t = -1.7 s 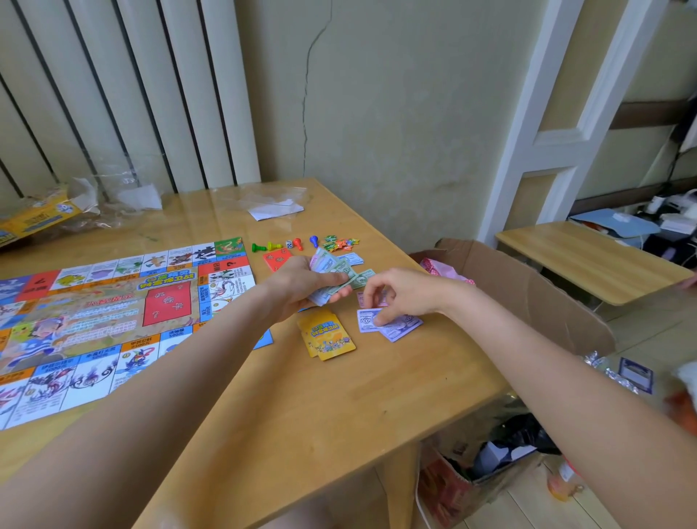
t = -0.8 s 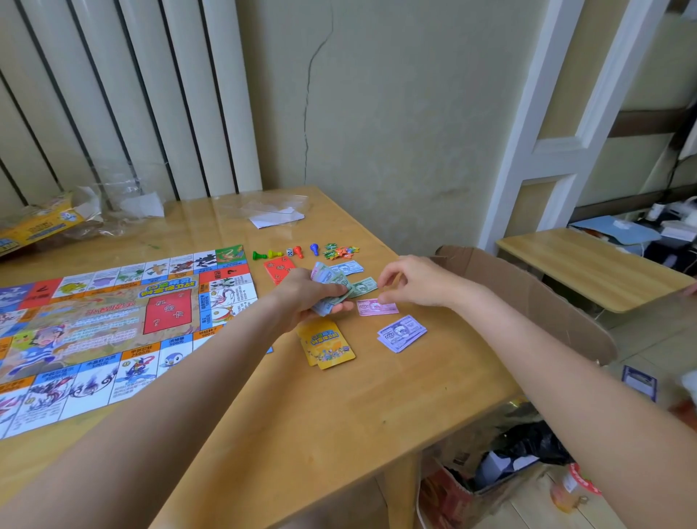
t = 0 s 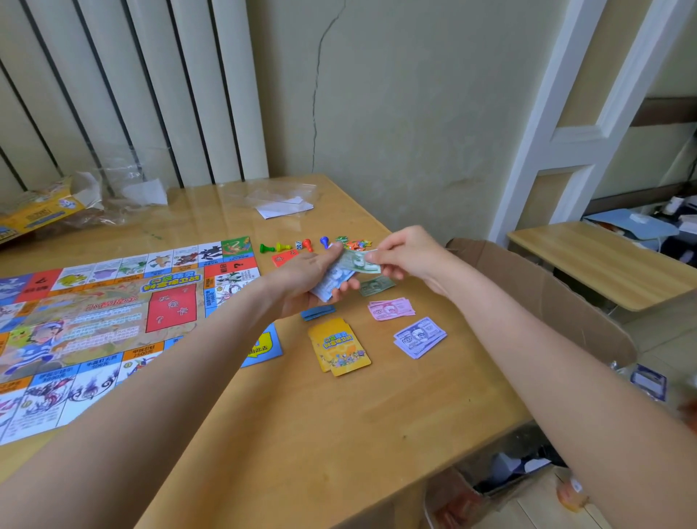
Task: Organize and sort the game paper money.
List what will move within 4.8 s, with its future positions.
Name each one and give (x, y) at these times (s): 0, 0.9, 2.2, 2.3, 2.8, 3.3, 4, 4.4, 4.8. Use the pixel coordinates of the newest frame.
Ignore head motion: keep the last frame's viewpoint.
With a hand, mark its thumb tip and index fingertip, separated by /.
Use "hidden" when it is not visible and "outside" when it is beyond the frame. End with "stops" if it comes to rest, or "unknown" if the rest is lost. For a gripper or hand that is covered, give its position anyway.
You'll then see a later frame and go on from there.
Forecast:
bunch of mixed play money: (332, 277) (321, 262) (298, 250) (300, 250) (305, 261) (340, 279) (355, 289) (320, 265) (321, 258)
green play banknote: (358, 262) (376, 284) stops
blue play banknote: (331, 282) (330, 265) (355, 263) (355, 264) (361, 264) (361, 264) (361, 264) (361, 264) hidden
purple play banknote: hidden hidden (313, 254) (316, 255) (341, 255) (384, 303) (422, 339) stops
blue play banknote: hidden hidden hidden hidden hidden (344, 280) (373, 291) (384, 244) (358, 255)
left hand: (340, 242)/(354, 269) (337, 269)/(345, 264) (311, 253)/(310, 247) (312, 254)/(312, 248) (318, 246)/(324, 255) (348, 282)/(363, 283) (377, 298)/(378, 300) (325, 256)/(339, 257) (328, 259)/(340, 262)
right hand: (366, 261)/(376, 266) (336, 260)/(350, 257) (361, 260)/(378, 260) (361, 262)/(383, 258) (344, 251)/(348, 247) (384, 298)/(382, 290) (383, 287)/(388, 283) (390, 248)/(397, 247) (358, 258)/(366, 257)

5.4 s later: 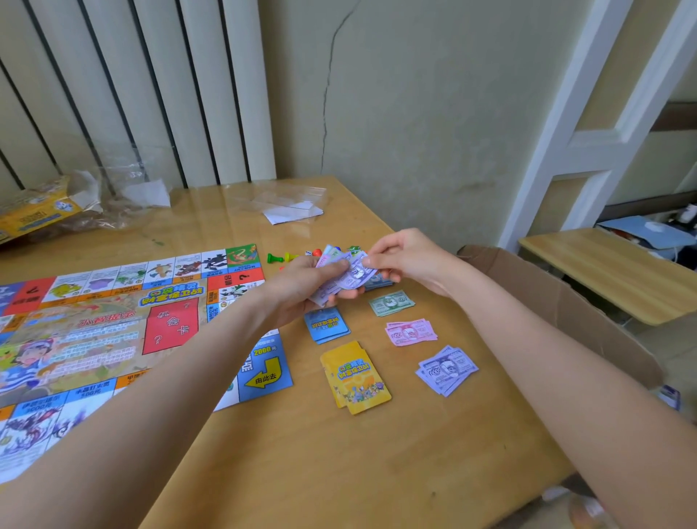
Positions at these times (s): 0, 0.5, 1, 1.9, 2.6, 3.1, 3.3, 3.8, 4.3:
bunch of mixed play money: (334, 273) (352, 298) (361, 315) (335, 291) (339, 292) (351, 280) (352, 283) (361, 299) (372, 315)
purple play banknote: (353, 273) (390, 302) (446, 369) (448, 368) (448, 368) (448, 368) (448, 368) (448, 368) hidden
green play banknote: hidden (360, 292) (375, 311) (397, 300) stops
purple play banknote: hidden hidden hidden (338, 293) (358, 299) (378, 300) (384, 308) (435, 336) (447, 365)
blue play banknote: hidden hidden hidden hidden hidden hidden hidden (373, 309) (380, 324)
left hand: (350, 267)/(355, 271) (369, 306)/(376, 302) (376, 325)/(371, 318) (353, 286)/(361, 287) (351, 300)/(369, 297) (368, 297)/(370, 280) (374, 303)/(372, 284) (382, 314)/(379, 304) (391, 327)/(386, 319)
right hand: (361, 266)/(367, 265) (400, 292)/(396, 283) (447, 364)/(451, 350) (392, 277)/(408, 269) (370, 286)/(376, 283) (384, 295)/(390, 286) (388, 304)/(398, 294) (435, 332)/(461, 337) (417, 292)/(441, 317)

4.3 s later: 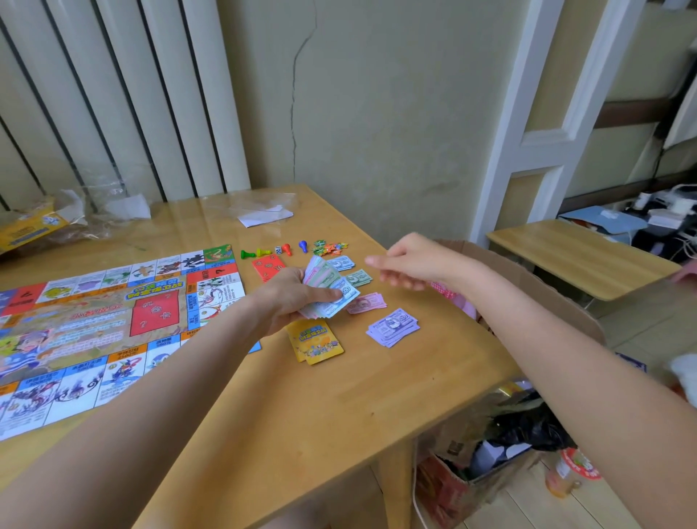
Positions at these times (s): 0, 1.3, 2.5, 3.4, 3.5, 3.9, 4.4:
bunch of mixed play money: (326, 286) (291, 255) (287, 262) (297, 263) (297, 260) (304, 260) (308, 267)
blue play banknote: (337, 297) (328, 256) stops
green play banknote: hidden (302, 254) (349, 276) stops
pink play banknote: hidden hidden (295, 268) (327, 268) (327, 270) (334, 272) (365, 301)
left hand: (342, 295)/(337, 288) (301, 249)/(311, 254) (303, 261)/(300, 261) (309, 265)/(318, 262) (311, 267)/(319, 261) (323, 264)/(326, 261) (322, 270)/(323, 266)
right hand: (360, 263)/(382, 282) (316, 249)/(319, 245) (354, 272)/(365, 270) (327, 259)/(337, 255) (327, 260)/(335, 257) (334, 263)/(347, 264) (365, 290)/(388, 293)

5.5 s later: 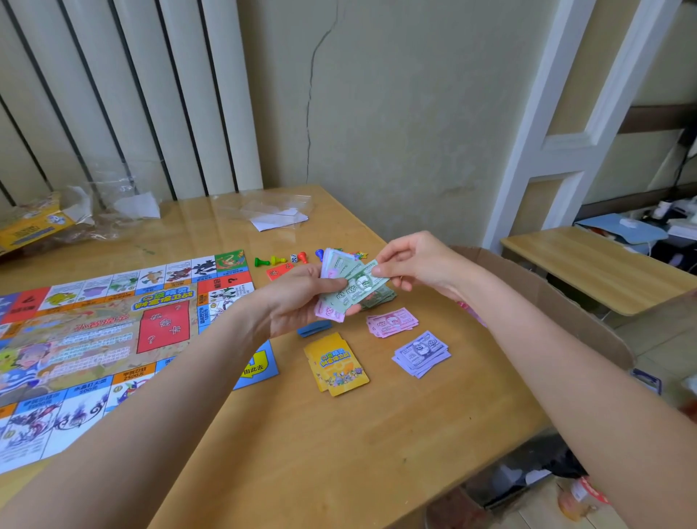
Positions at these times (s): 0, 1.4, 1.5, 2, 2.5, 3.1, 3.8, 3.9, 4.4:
bunch of mixed play money: (338, 281) (324, 263) (313, 267) (333, 279) (346, 277) (326, 262) (342, 270) (340, 266) (333, 279)
green play banknote: (358, 286) (363, 265) (375, 273) (373, 294) stops
pink play banknote: hidden (324, 268) (315, 273) (333, 290) (346, 284) (327, 268) (354, 289) (356, 287) (394, 320)
left hand: (349, 286)/(364, 282) (339, 257)/(343, 269) (329, 260)/(333, 272) (347, 276)/(345, 287) (360, 276)/(356, 283) (340, 257)/(342, 270) (350, 287)/(365, 282) (350, 284)/(362, 277) (340, 288)/(345, 285)
right hand: (372, 277)/(376, 269) (373, 263)/(375, 262) (379, 270)/(385, 268) (371, 280)/(375, 270) (378, 304)/(365, 287) (368, 283)/(363, 265) (360, 281)/(364, 272) (363, 280)/(369, 278) (397, 320)/(409, 308)

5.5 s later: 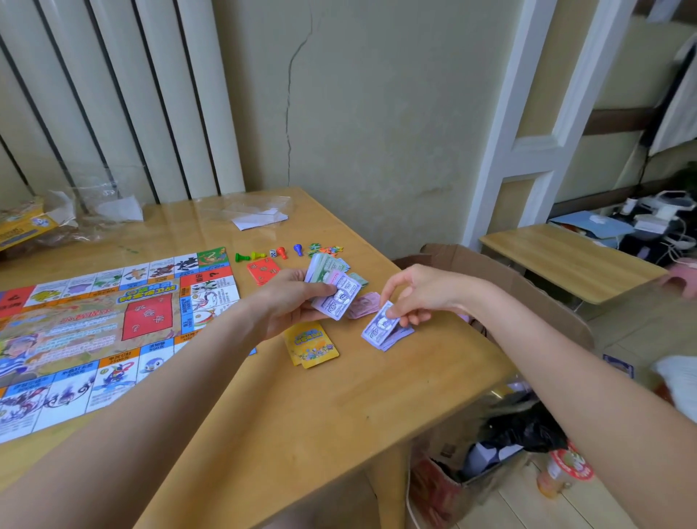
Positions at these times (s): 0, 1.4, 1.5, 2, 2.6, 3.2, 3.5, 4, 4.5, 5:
bunch of mixed play money: (330, 281) (337, 274) (331, 273) (317, 268) (319, 271) (284, 258) (297, 263) (306, 276) (317, 278) (296, 257)
purple play banknote: (338, 294) (389, 331) stops
pink play banknote: hidden (351, 296) (347, 296) (350, 290) (366, 304) (366, 304) (366, 304) hidden hidden hidden
green play banknote: hidden hidden hidden (325, 279) (330, 284) (344, 285) stops
pink play banknote: hidden hidden hidden hidden hidden (295, 269) (308, 273) (370, 305) stops
green play banknote: hidden hidden hidden hidden hidden hidden hidden (308, 278) (325, 286) (334, 259)
left hand: (336, 292)/(342, 289) (348, 290)/(356, 284) (341, 288)/(351, 282) (326, 281)/(331, 268) (330, 286)/(332, 274) (295, 266)/(299, 261) (310, 271)/(314, 268) (311, 272)/(323, 283) (332, 283)/(339, 285) (306, 259)/(314, 261)
right hand: (388, 318)/(383, 308) (355, 288)/(360, 286) (353, 286)/(360, 286) (352, 281)/(364, 288) (338, 267)/(354, 280) (348, 285)/(352, 276) (323, 260)/(330, 264) (374, 302)/(381, 301) (333, 274)/(344, 278) (343, 261)/(347, 255)

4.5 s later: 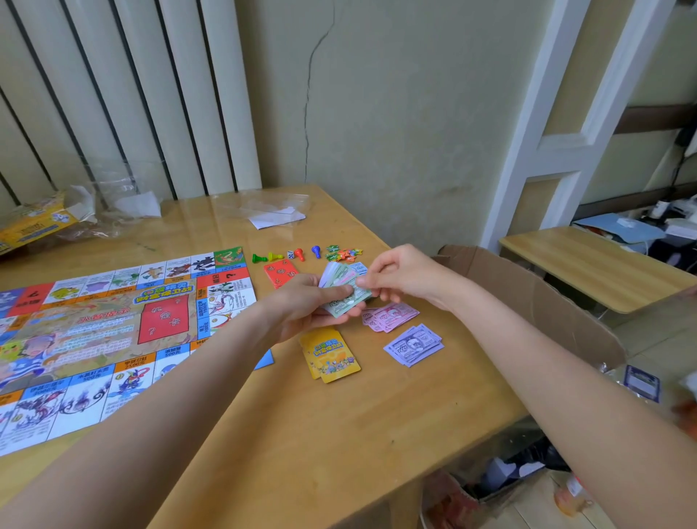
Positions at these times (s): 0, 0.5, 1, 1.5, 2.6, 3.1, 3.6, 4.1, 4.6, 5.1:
bunch of mixed play money: (339, 285) (317, 262) (317, 272) (330, 275) (328, 265) (353, 292) (355, 291) (362, 288) (348, 283) (375, 319)
green play banknote: (347, 294) (356, 265) (366, 289) hidden hidden hidden hidden hidden hidden hidden
pink play banknote: hidden (323, 271) (324, 281) (342, 286) (376, 292) (388, 315) (383, 314) (386, 313) (384, 315) (401, 314)
left hand: (354, 291)/(361, 292) (328, 265)/(335, 266) (327, 279)/(331, 276) (340, 282)/(348, 282) (338, 271)/(343, 269) (361, 301)/(359, 297) (362, 300)/(360, 297) (366, 294)/(367, 288) (353, 291)/(354, 287) (381, 327)/(382, 323)
right hand: (355, 282)/(367, 286) (365, 266)/(370, 260) (359, 271)/(372, 272) (343, 282)/(364, 286) (378, 285)/(399, 292) (398, 318)/(384, 302) (389, 320)/(378, 302) (393, 321)/(380, 303) (399, 324)/(374, 304) (433, 357)/(405, 328)

